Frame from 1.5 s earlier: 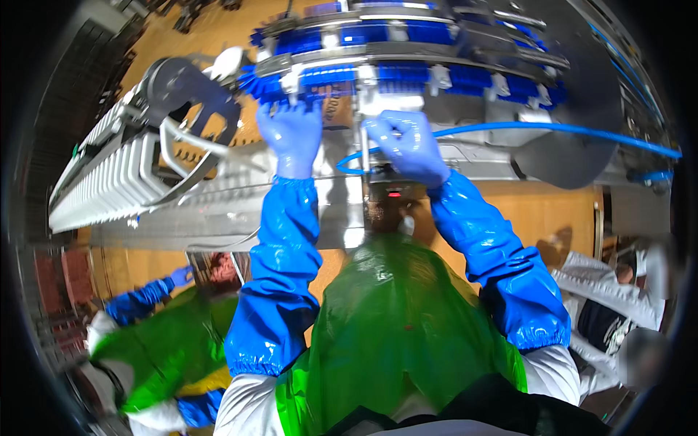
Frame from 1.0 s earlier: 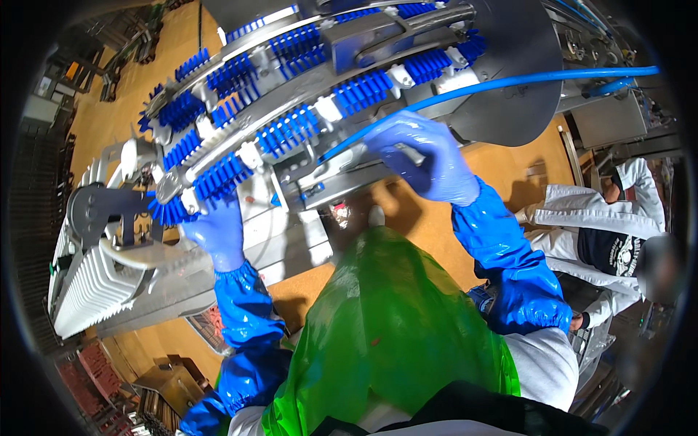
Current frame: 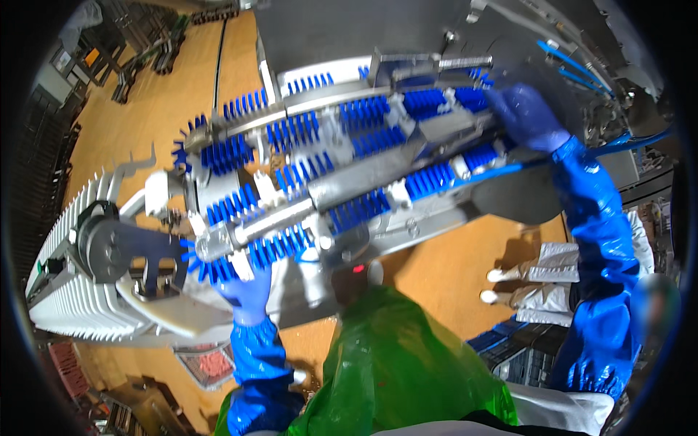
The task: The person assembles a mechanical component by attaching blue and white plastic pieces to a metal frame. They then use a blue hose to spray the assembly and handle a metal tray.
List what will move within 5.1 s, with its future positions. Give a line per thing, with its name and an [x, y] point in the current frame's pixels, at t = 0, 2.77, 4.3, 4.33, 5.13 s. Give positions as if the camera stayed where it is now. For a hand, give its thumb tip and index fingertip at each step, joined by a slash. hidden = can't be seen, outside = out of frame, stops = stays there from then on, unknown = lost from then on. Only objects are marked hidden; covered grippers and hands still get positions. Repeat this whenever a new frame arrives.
blue and white plastic chain loop: [344, 196] [286, 396] [418, 404] [422, 404] [458, 419]
left hand: [249, 248]/[226, 230] [255, 390]/[247, 381] [431, 410]/[430, 397] [433, 405]/[432, 393] [472, 413]/[462, 405]
right hand: [499, 103]/[491, 97] [420, 427]/outside [439, 204]/[433, 193] [438, 203]/[432, 192] outside/[431, 434]

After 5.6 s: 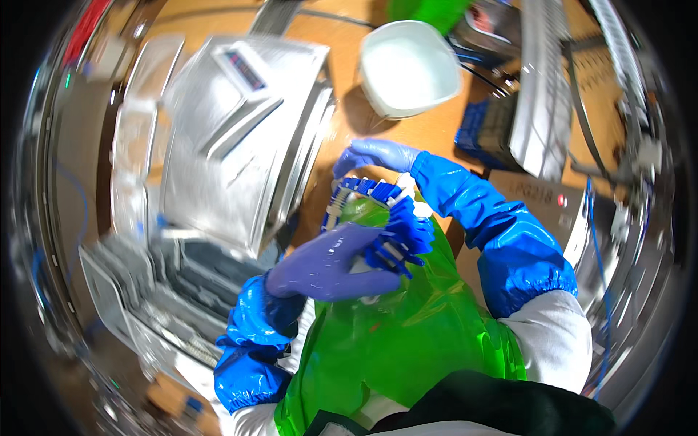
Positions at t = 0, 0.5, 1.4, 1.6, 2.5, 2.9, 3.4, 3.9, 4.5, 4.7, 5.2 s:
blue and white plastic chain loop: [382, 218] [459, 48] [482, 80] [483, 83] [484, 95] [487, 96] [506, 102] [527, 72] [523, 34] [510, 4] outside
right hand: [352, 137]/[338, 159] [521, 132]/[490, 110] [569, 153]/[566, 142] [570, 153]/[564, 143] [565, 163]/[556, 153] [567, 162]/[560, 154] [594, 124]/[595, 115] [590, 43]/[585, 40] [558, 7]/[559, 10] [556, 0]/outside [606, 156]/[612, 156]

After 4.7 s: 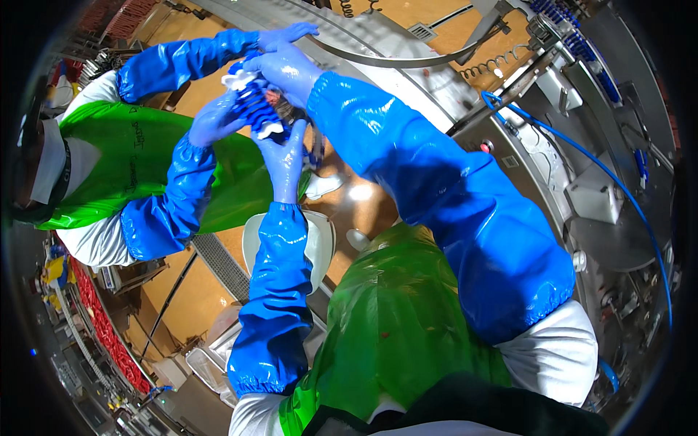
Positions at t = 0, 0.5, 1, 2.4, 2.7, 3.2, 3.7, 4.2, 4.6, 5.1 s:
blue and white plastic chain loop: [256, 104] [200, 91] stops
blue and white plastic chain loop: [578, 49] [578, 49] [578, 49] [578, 49] [578, 49] [578, 49] [573, 20] [572, 79] [576, 77] [610, 73]
steel conveyor with white hooks and trough: [349, 44] [349, 44] [335, 21] outside outside outside outside stops
steel chain guide arm with lever: hidden hidden [561, 48] [574, 76] [585, 104] [590, 121] stops
left hand: [295, 128]/[266, 121] [408, 88]/[390, 59] [463, 42]/[461, 43] [416, 17]/[408, 17] [416, 20]/[407, 21] [411, 13]/[401, 15] [506, 10]/[527, 29] [503, 20]/[519, 27] [509, 23]/[520, 35] [528, 7]/[534, 10]
right hand: [245, 68]/[244, 62] [498, 114]/[503, 103] [555, 86]/[555, 107] [547, 94]/[554, 108] [556, 119]/[561, 135] [604, 156]/[604, 154] [665, 167]/[659, 162] [642, 177]/[643, 169] [651, 168]/[652, 170] [649, 140]/[646, 142]

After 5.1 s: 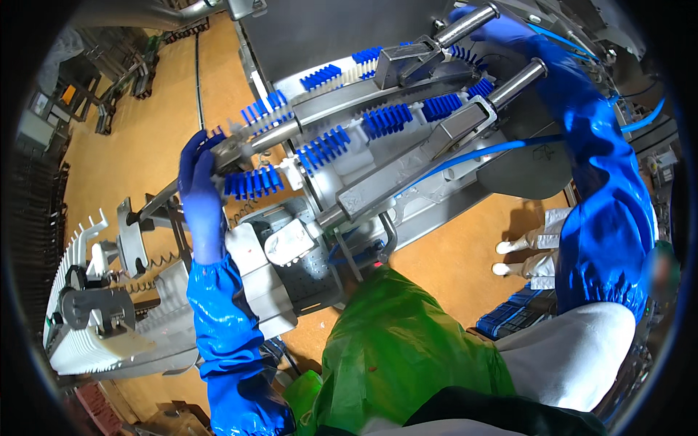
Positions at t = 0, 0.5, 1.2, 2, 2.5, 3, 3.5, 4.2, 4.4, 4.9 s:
blue and white plastic chain loop: [344, 120] [350, 98] [190, 347] outside outside outside outside outside outside outside
left hand: [200, 158]/[207, 139] [213, 155]/[214, 146] [154, 324]/[136, 313] outside outside outside outside outside outside outside
right hand: [450, 14]/[449, 20] [474, 2]/outside outside unknown

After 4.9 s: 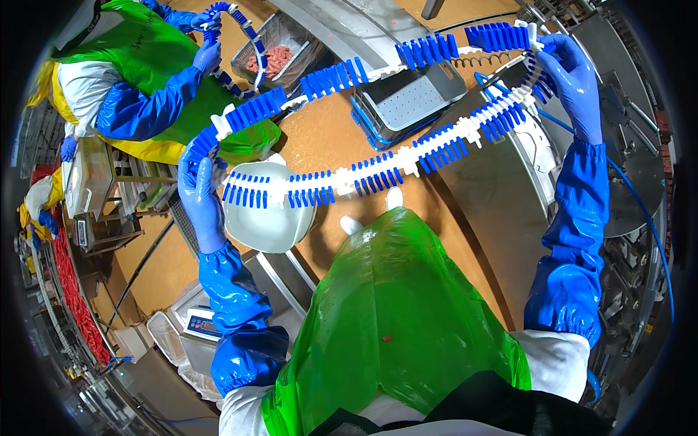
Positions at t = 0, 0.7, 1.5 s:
blue and white plastic chain loop: [371, 125] [402, 118] [416, 137]
left hand: [203, 158]/[201, 142] [287, 185]/[272, 155] [395, 170]/[404, 142]
right hand: [541, 51]/[539, 41] [558, 3]/outside outside

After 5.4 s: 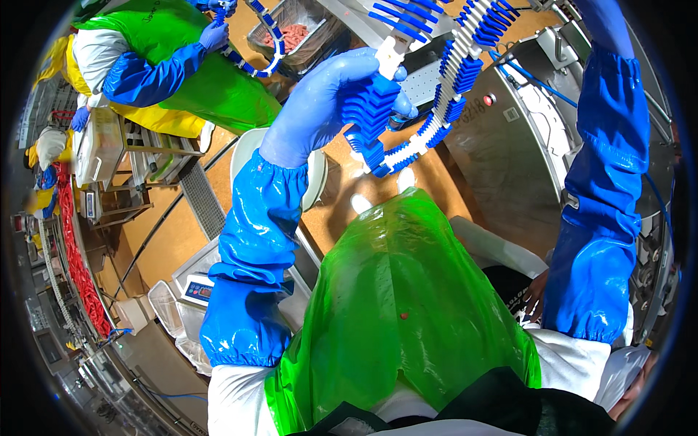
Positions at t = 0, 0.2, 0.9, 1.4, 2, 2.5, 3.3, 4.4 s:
blue and white plastic chain loop: [425, 76] [417, 70] [385, 98] [371, 33] [385, 17] [372, 14] [346, 5] [316, 12]
left hand: [371, 54]/[401, 71] [373, 63]/[387, 72] [320, 128]/[333, 131] [259, 12]/[276, 21] outside outside outside outside

